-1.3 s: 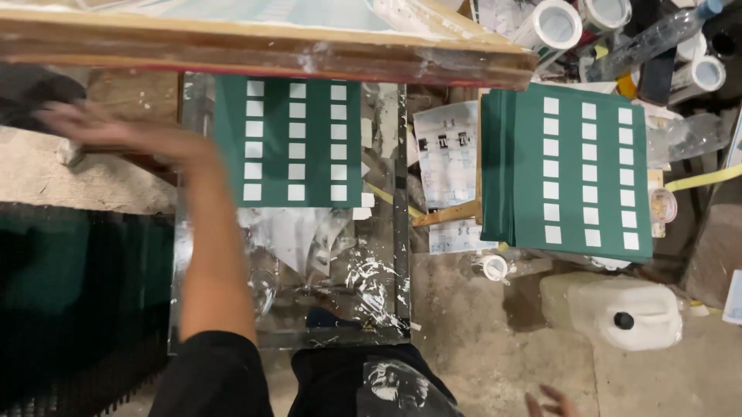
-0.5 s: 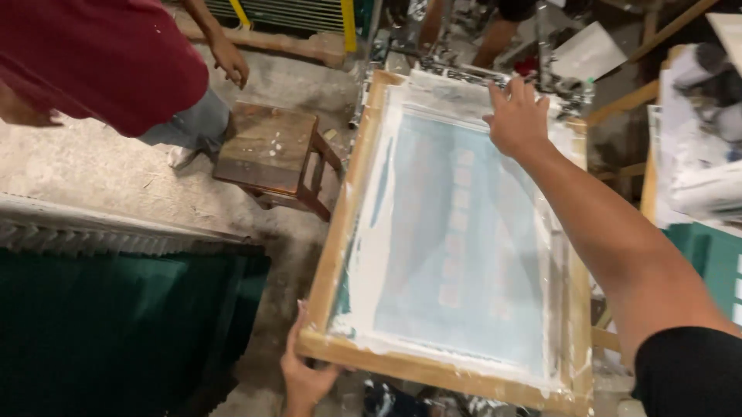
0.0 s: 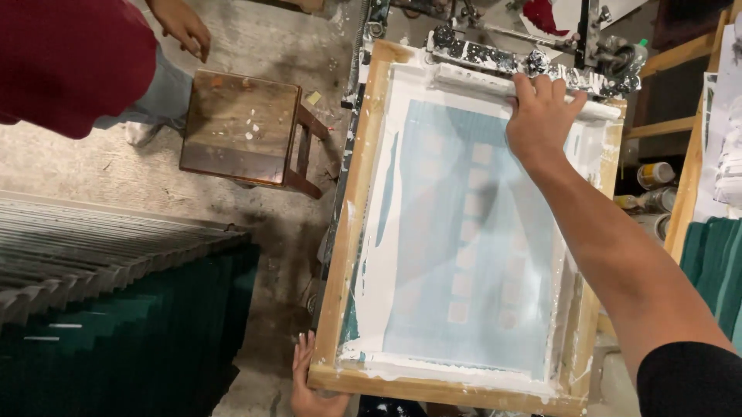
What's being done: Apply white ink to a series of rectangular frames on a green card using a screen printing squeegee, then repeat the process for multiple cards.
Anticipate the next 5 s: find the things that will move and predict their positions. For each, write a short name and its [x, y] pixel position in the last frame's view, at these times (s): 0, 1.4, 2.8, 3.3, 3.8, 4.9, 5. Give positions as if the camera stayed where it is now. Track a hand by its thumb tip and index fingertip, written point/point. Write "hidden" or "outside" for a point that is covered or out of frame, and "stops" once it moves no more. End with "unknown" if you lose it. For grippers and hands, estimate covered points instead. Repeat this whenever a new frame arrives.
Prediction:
wooden screen printing frame: [470, 226] [469, 246] [598, 319] [580, 285] stops
ink-covered squeegee: [524, 93] [479, 355] [517, 91] stops
green card with white squares: [729, 327] [729, 327] [729, 327] [729, 327] [635, 347] hidden hidden
left hand: [354, 374]/[314, 346] [348, 351]/[306, 333] outside/[283, 410] [578, 312]/[563, 295] [565, 353]/[542, 338] [438, 277]/[419, 244] [451, 284]/[436, 246]
right hand: [512, 101]/[514, 87] [459, 318]/[467, 302] [702, 187]/[723, 181] unknown

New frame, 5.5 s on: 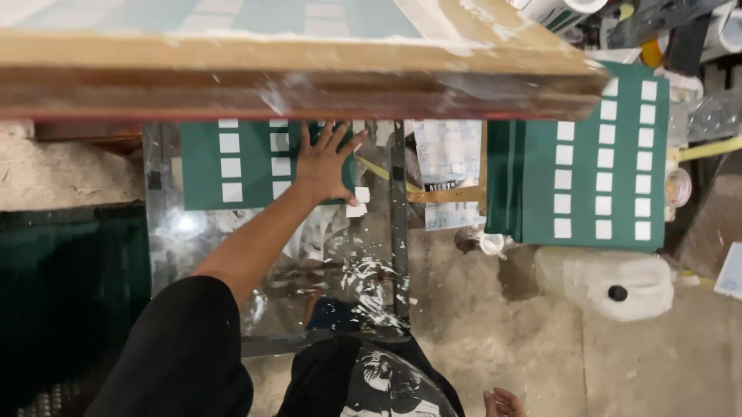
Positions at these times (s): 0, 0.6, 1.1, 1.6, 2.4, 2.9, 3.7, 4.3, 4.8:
wooden screen printing frame: [290, 41] [131, 14] [259, 90] [274, 82] [243, 94] [255, 86] [286, 77] [209, 27] outside
ink-covered squeegee: outside outside outside outside [267, 186] [273, 164] outside outside outside
green card with white squares: [267, 162] [248, 167] stops
left hand: [356, 209]/[359, 135] [2, 124]/outside [218, 261]/[149, 233] [212, 258]/[161, 234] [224, 234]/[143, 213] [224, 236]/[151, 223] [212, 256]/[163, 244] [187, 244]/[82, 226] [262, 156]/[245, 156]
right hand: [489, 390]/[501, 389] [640, 143]/[649, 140] outside outside [317, 191]/[314, 174] [311, 180]/[310, 154] outside outside [494, 349]/[490, 343]

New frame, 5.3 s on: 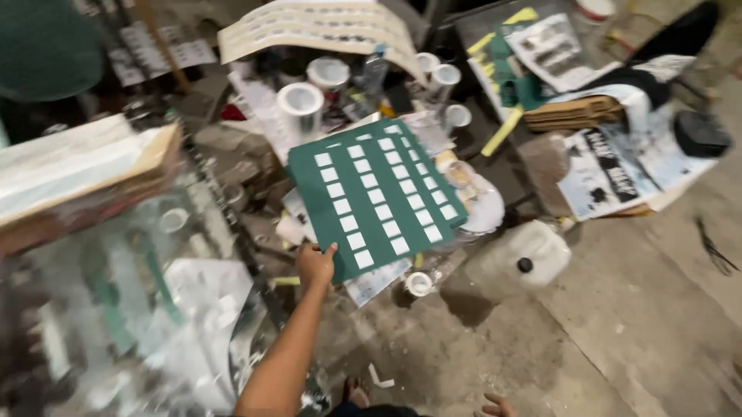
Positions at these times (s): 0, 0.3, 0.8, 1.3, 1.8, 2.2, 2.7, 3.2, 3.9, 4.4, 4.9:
wooden screen printing frame: [70, 185] [70, 185] [70, 185] [70, 185] [70, 185] [70, 185] [111, 226] [157, 226] [122, 219] [132, 237] [132, 228]
ink-covered squeegee: [60, 141] [60, 141] [60, 141] [60, 141] [60, 141] [60, 141] [60, 141] [101, 147] [105, 260] [118, 301] [93, 218]
green card with white squares: [369, 206] [305, 283] [154, 299] [164, 290] [173, 284] [154, 241] hidden hidden hidden hidden hidden
left hand: [334, 246]/[311, 249] [251, 327]/[238, 334] [120, 307]/[58, 330] [245, 288]/[211, 269] [257, 278]/[239, 224] outside [87, 366]/outside [118, 379]/[64, 387] [118, 371]/[41, 382] [129, 363]/[48, 384] [119, 379]/[54, 388]
right hand: [498, 388]/[488, 395] [459, 362]/[458, 362] [405, 354]/[407, 344] [445, 409]/[455, 399] [472, 410]/[479, 397] [457, 291]/[456, 276] [177, 147]/[163, 128] [162, 161]/[149, 150] [184, 264]/[176, 259] [188, 310]/[183, 285] [171, 231]/[166, 213]

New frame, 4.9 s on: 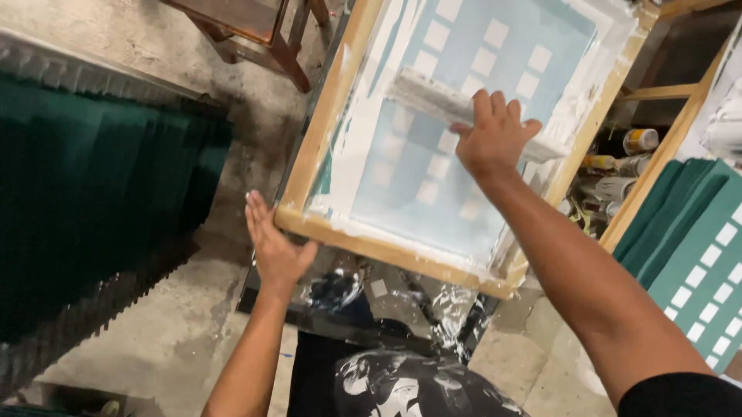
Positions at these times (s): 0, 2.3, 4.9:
wooden screen printing frame: [464, 127] outside [443, 91]
ink-covered squeegee: [478, 116] outside outside
green card with white squares: [710, 278] [607, 261] hidden
left hand: [316, 235]/[269, 203] [531, 253]/[512, 243] [303, 205]/[223, 127]
right hand: [456, 127]/[477, 106] [465, 357]/[467, 359] outside

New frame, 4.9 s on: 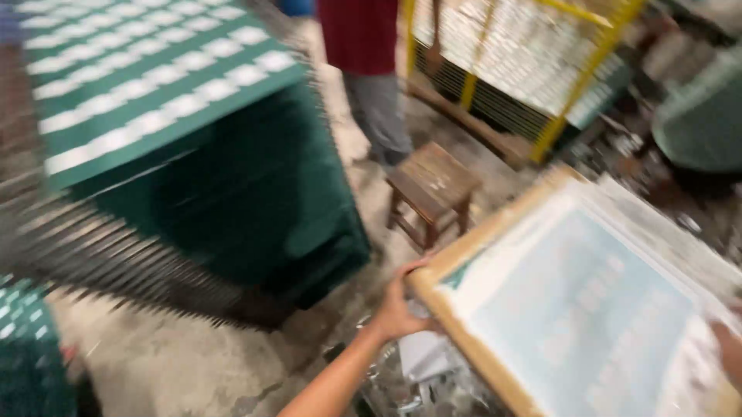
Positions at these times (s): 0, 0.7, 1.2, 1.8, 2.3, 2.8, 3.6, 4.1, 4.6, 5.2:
wooden screen printing frame: [591, 307] [601, 239] [598, 252] [581, 281] [597, 269] [594, 257] [740, 251] [714, 265] stops
ink-covered squeegee: [667, 237] [670, 206] [588, 282] [541, 342] [595, 287] [659, 220] [729, 198] [729, 198] [729, 198] hidden
green card with white squares: outside outside outside outside outside outside outside outside outside [527, 281]
left hand: [449, 334]/[431, 265] [441, 321]/[425, 279] [441, 319]/[427, 266] [449, 321]/[411, 259] [439, 309]/[423, 271] [428, 319]/[413, 282] [531, 278]/[500, 205] outside outside [476, 257]/[465, 236]
right hand: [688, 305]/[703, 287] [649, 228]/[655, 216] [570, 307]/[573, 293] [519, 360]/[539, 344] [573, 309]/[594, 304] [640, 255]/[661, 246] unknown

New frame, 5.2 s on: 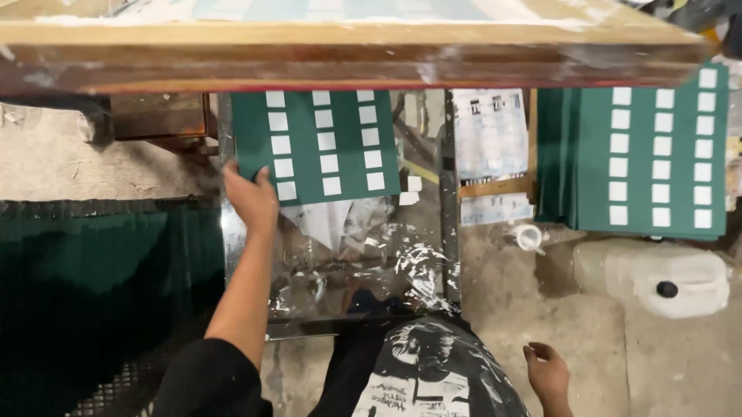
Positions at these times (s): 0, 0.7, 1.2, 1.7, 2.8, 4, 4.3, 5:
wooden screen printing frame: [336, 35] [336, 35] [336, 35] [358, 10] [286, 33] [232, 107] [254, 79] [316, 44]
ink-covered squeegee: hidden hidden hidden hidden outside [318, 192] [314, 98] outside
green card with white squares: [319, 145] [320, 140] [321, 137] [313, 105] hidden hidden hidden hidden
left hand: [265, 169]/[237, 161] [418, 191]/[415, 162] [409, 177]/[405, 102] [92, 104]/outside [274, 230]/[227, 215] [291, 227]/[217, 212] [283, 233]/[220, 217] [276, 237]/[228, 224]
right hand: [527, 347]/[533, 345] outside [512, 405]/[516, 408] [624, 236]/[636, 233] outside [361, 199]/[365, 174] [364, 124]/[367, 101] outside

